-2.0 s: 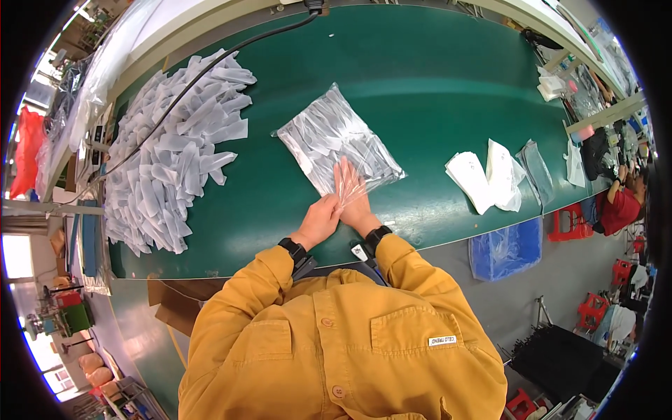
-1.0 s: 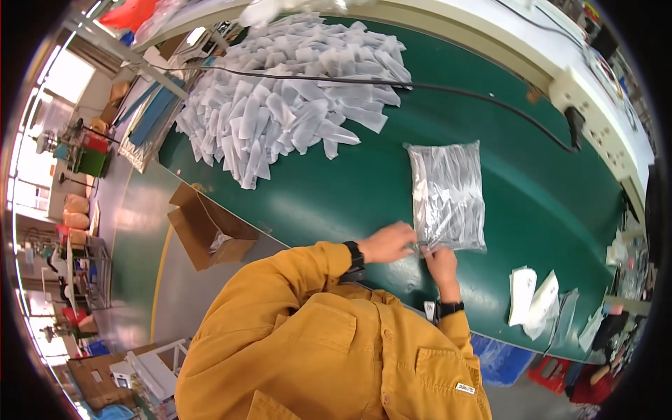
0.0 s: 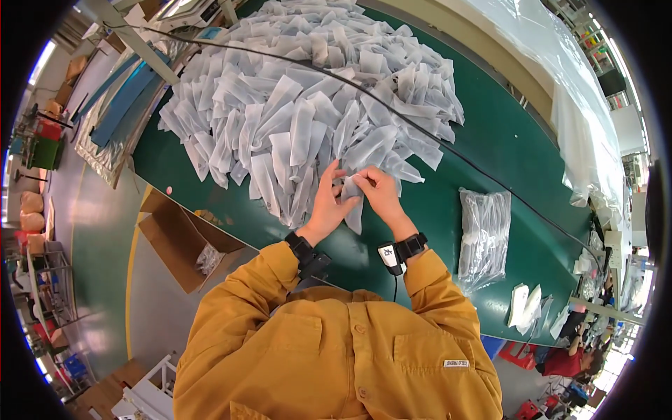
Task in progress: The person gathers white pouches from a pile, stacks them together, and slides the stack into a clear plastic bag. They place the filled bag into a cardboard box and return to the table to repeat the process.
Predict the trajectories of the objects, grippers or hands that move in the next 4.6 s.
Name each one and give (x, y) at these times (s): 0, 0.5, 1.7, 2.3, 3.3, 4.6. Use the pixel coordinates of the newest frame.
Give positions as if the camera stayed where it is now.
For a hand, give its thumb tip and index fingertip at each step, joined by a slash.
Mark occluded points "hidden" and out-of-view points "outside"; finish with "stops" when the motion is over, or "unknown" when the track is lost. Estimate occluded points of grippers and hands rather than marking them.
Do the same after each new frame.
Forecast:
stack of white pouches: (353, 199) (353, 207) (380, 233) (379, 241) (363, 257) (365, 260)
left hand: (356, 196)/(343, 165) (356, 204)/(348, 186) (367, 229)/(358, 227) (368, 249)/(360, 244) (349, 263)/(349, 254) (349, 265)/(354, 257)
right hand: (357, 178)/(357, 178) (377, 192)/(369, 192) (389, 246)/(388, 249) (395, 246)/(391, 249) (360, 172)/(363, 158) (368, 256)/(374, 244)

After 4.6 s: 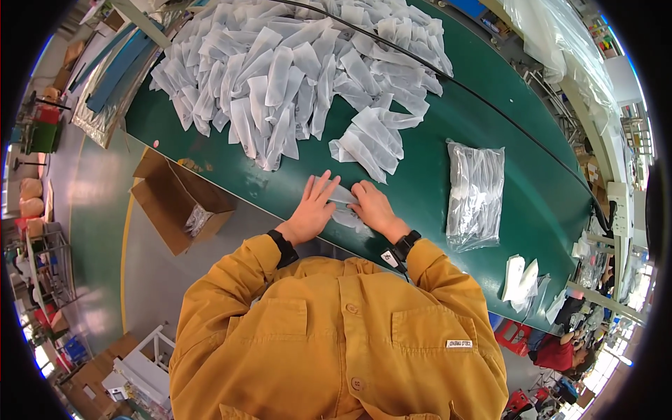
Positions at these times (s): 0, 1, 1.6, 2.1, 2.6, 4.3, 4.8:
stack of white pouches: (346, 210) (360, 212) (363, 210) (362, 210) (355, 198) (345, 192) (351, 196)
white pouch: hidden (340, 154) (348, 153) (353, 171) (353, 171) hidden hidden
left hand: (328, 213)/(333, 205) (337, 215)/(356, 199) (340, 220)/(358, 200) (343, 218)/(361, 190) (347, 215)/(359, 186) (322, 159)/(316, 155) (344, 179)/(355, 167)
right hand: (350, 207)/(356, 194) (382, 168)/(389, 162) (369, 171)/(372, 162) (368, 187)/(372, 175) (356, 223)/(372, 179) (355, 220)/(370, 180) (350, 218)/(360, 179)

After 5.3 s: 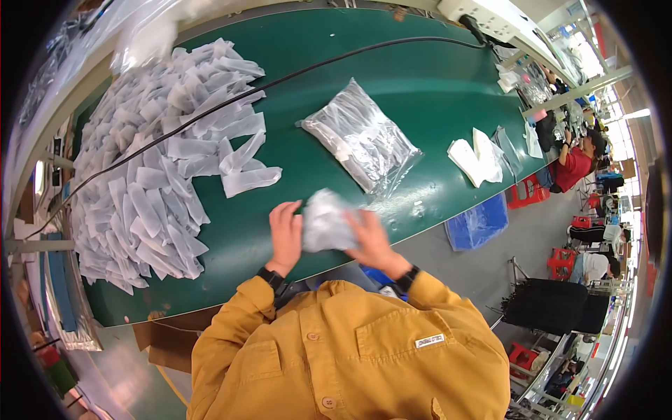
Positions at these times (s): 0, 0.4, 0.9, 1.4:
stack of white pouches: (328, 222) (411, 202) (381, 152) hidden
left hand: (301, 219)/(300, 204) (382, 187)/(383, 178) (397, 176)/(396, 173) (236, 189)/(225, 182)
right hand: (347, 245)/(348, 211) (415, 225)/(433, 201) (375, 159)/(389, 130) (421, 162)/(422, 154)

